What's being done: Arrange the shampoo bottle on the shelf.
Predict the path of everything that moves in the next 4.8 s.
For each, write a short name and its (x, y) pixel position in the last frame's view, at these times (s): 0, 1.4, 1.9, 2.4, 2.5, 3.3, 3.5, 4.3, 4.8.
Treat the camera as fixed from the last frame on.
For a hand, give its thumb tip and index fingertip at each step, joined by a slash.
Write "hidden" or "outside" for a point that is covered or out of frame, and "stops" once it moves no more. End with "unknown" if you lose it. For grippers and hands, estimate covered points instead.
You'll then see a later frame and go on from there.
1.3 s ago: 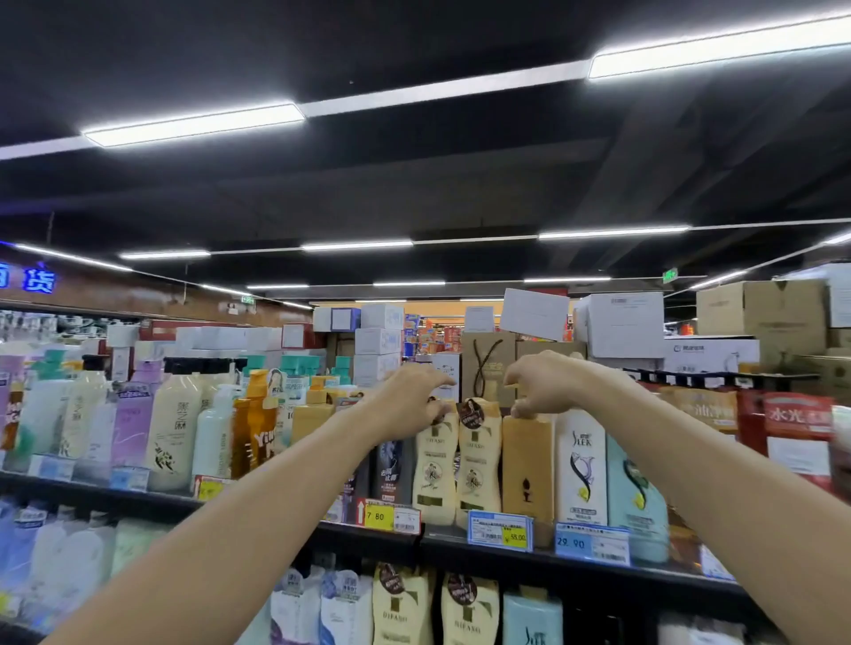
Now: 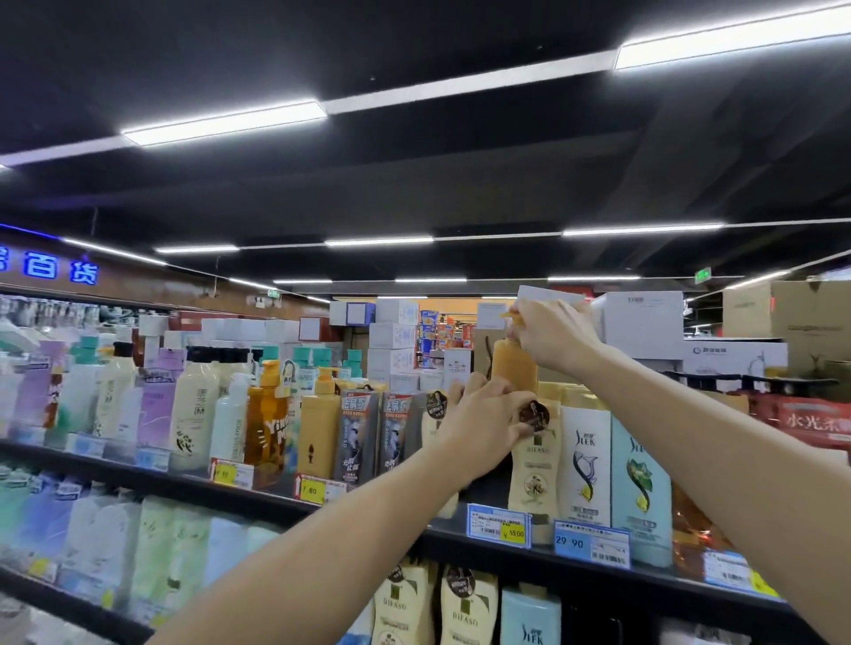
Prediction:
tan pump bottle: (513, 372) (506, 379) (496, 382) (457, 360) (448, 348) (434, 344) (435, 346) (448, 349) (442, 347)
cream curved shampoo bottle: (437, 432) (475, 459) stops
dark gray shampoo bottle: (356, 439) (356, 439) (356, 439) (356, 439) (356, 439) (252, 427) (252, 429) (247, 394) (262, 418)
left hand: (533, 423)/(533, 394) (495, 411)/(502, 395) (488, 413)/(498, 389) (380, 351)/(385, 347) (367, 358)/(372, 352) (372, 411)/(380, 376) (370, 412)/(380, 376) (376, 359)/(389, 334) (369, 389)/(381, 367)
right hand: (514, 320)/(517, 314) (507, 325)/(513, 332) (498, 324)/(504, 333) (463, 299)/(467, 298) (455, 284)/(459, 275) (440, 279)/(446, 273) (442, 281)/(451, 273) (454, 281)/(461, 270) (447, 278)/(454, 269)

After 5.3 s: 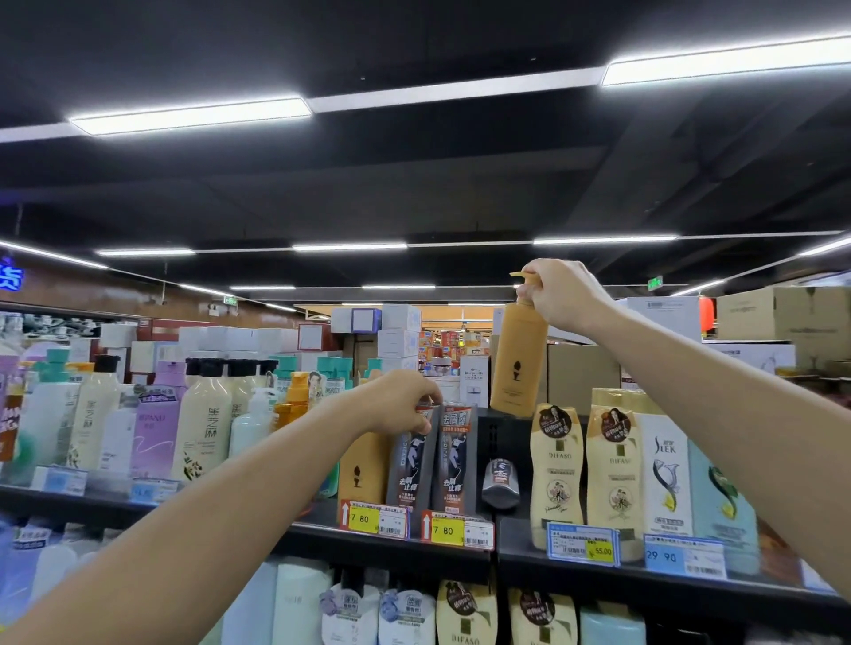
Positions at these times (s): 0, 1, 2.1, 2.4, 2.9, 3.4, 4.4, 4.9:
tan pump bottle: (519, 356) (591, 378) (607, 467) (603, 473) (608, 477) (595, 476) stops
cream curved shampoo bottle: (614, 480) (614, 480) (558, 478) (555, 479) (557, 480) (553, 478) (544, 399) (461, 317)
cream curved shampoo bottle: (556, 475) (556, 486) (499, 479) stops
dark gray shampoo bottle: (412, 463) (405, 439) stops
left hand: (435, 427)/(443, 400) (634, 432)/(598, 426) (572, 432)/(561, 407) (565, 431)/(554, 405) (558, 430)/(558, 405) (553, 436)/(553, 399) (523, 412)/(520, 391) (378, 363)/(377, 343)
right hand: (521, 283)/(522, 274) (585, 318)/(587, 320) (577, 396)/(587, 401) (574, 406)/(586, 408) (586, 414)/(583, 405) (565, 417)/(548, 391) (536, 361)/(549, 353) (471, 283)/(479, 272)

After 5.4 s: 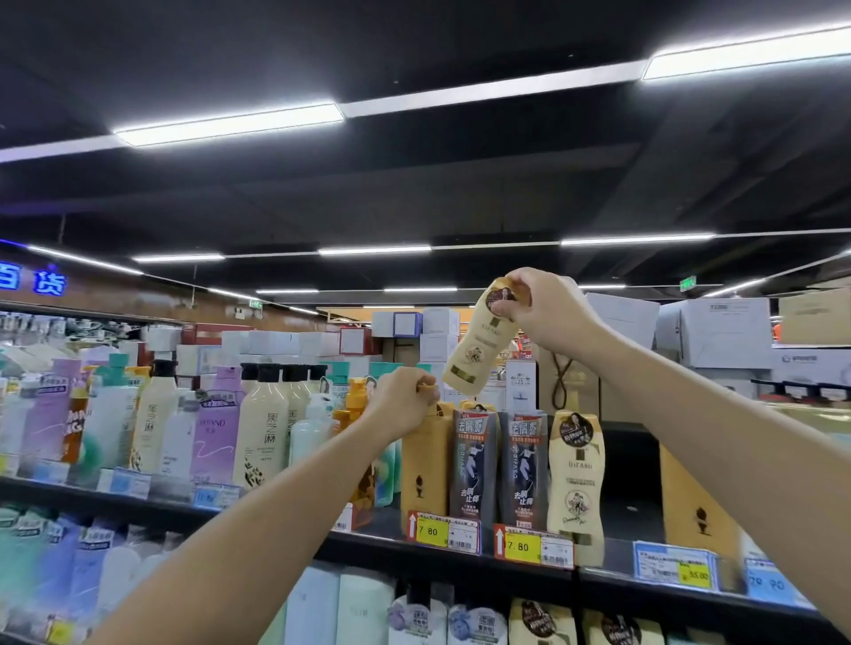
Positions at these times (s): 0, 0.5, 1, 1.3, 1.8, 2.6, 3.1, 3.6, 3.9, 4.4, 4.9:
tan pump bottle: (697, 505) (697, 505) (697, 505) (697, 505) (697, 505) (688, 495) (678, 494) stops
cream curved shampoo bottle: (481, 339) (440, 368) (425, 468) (431, 465) stops
cream curved shampoo bottle: (576, 487) (576, 487) (576, 487) (576, 487) (576, 487) (576, 487) (576, 487) (576, 487) (575, 486) (579, 459) (557, 380)
tan pump bottle: (427, 460) (373, 410) (359, 453) (380, 444) (564, 430) (648, 466) (633, 479) (628, 492) stops
left hand: (434, 389)/(432, 375) (383, 311)/(387, 310) (375, 348)/(378, 338) (395, 341)/(396, 332) (569, 318)/(568, 316) (667, 360)/(660, 370) (649, 382)/(647, 398) (629, 375)/(613, 382) (507, 350)/(506, 378) (494, 428)/(495, 406) (496, 452)/(499, 413)
right hand: (492, 305)/(499, 288) (445, 322)/(454, 319) (414, 422)/(428, 416) (424, 403)/(433, 395) (567, 370)/(560, 361) (679, 418)/(666, 401) (681, 416)/(670, 401) (648, 366)/(638, 348) (568, 435)/(563, 400) (566, 415)/(567, 392) (556, 326)/(558, 314)

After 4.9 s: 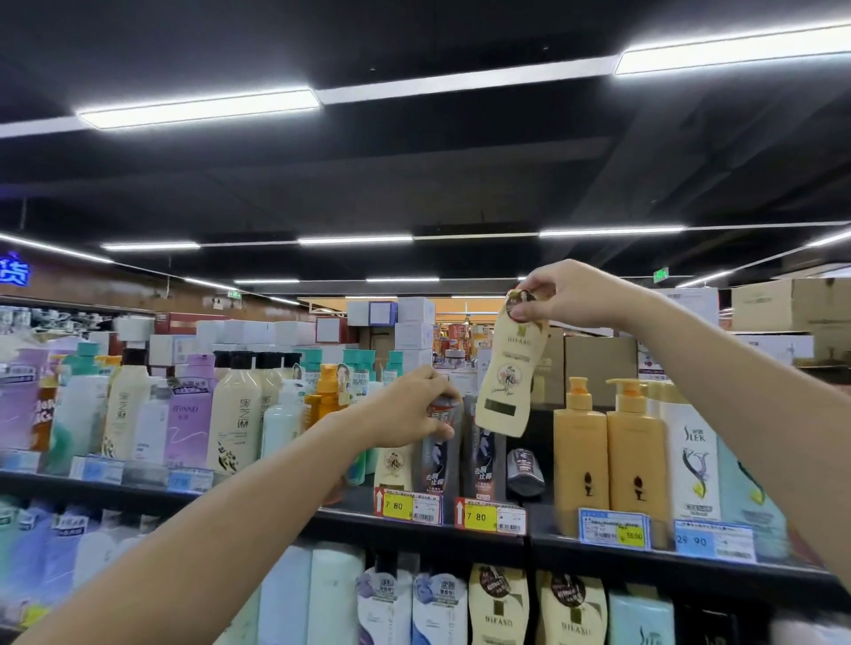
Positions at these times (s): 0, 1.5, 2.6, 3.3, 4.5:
cream curved shampoo bottle: (512, 363) (442, 447) stops
dark gray shampoo bottle: (440, 452) (517, 417) (533, 459) stops
clear orange pump bottle: (324, 403) (324, 403) (324, 403) (312, 431) (263, 381)
left hand: (457, 431)/(461, 395) (531, 378)/(529, 353) (511, 390)/(507, 369) (291, 388)/(282, 392) (239, 426)/(233, 387)
right hand: (511, 313)/(514, 303) (538, 344)/(539, 354) (515, 359)/(516, 366) (306, 391)/(322, 380) (219, 386)/(271, 360)

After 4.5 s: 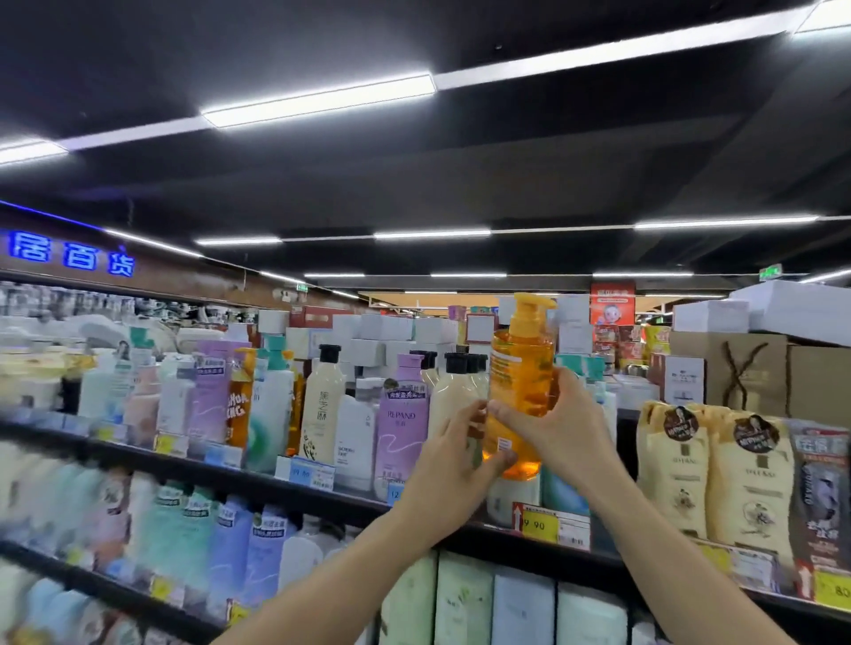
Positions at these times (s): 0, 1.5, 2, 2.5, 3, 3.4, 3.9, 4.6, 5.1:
clear orange pump bottle: (520, 392) (298, 392) (282, 378) (273, 397) (275, 415) stops
white bottle with teal pump: (270, 410) (281, 385) (229, 384) (137, 380) (161, 396) (251, 413) (532, 418) (571, 448) (560, 446)
left hand: (514, 448)/(488, 398) (293, 384)/(259, 349) (245, 374)/(219, 341) (166, 359)/(136, 321) (184, 376)/(167, 334) (280, 389)/(267, 337) (483, 417)/(481, 401) (496, 509)/(498, 500) (481, 516)/(492, 501)
right hand: (489, 399)/(529, 368) (270, 396)/(309, 372) (245, 385)/(292, 358) (238, 398)/(270, 385) (247, 404)/(271, 394) (240, 419)/(272, 380) (505, 424)/(556, 383) (549, 447)/(597, 426) (486, 435)/(524, 396)

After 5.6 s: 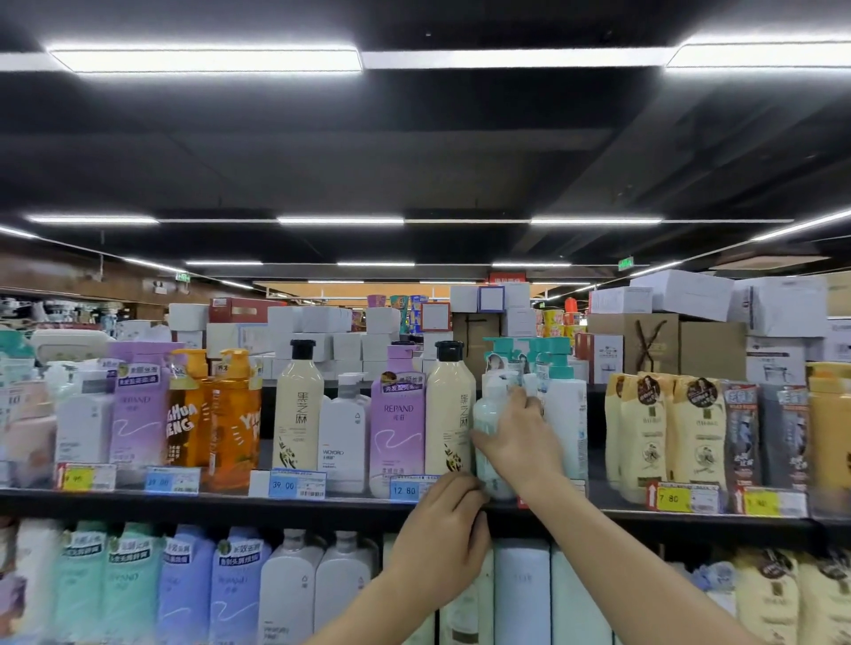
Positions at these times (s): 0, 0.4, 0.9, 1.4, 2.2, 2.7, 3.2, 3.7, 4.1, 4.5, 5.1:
pale mint pump bottle: (496, 436) (453, 414) (176, 469) outside outside outside outside outside outside outside outside
left hand: (483, 511)/(490, 499) (466, 458)/(442, 407) (193, 510)/(168, 467) outside outside outside (17, 389)/(6, 370) outside outside outside outside
right hand: (472, 428)/(514, 392) (430, 418)/(463, 361) (128, 489)/(182, 409) outside outside outside outside outside outside outside outside

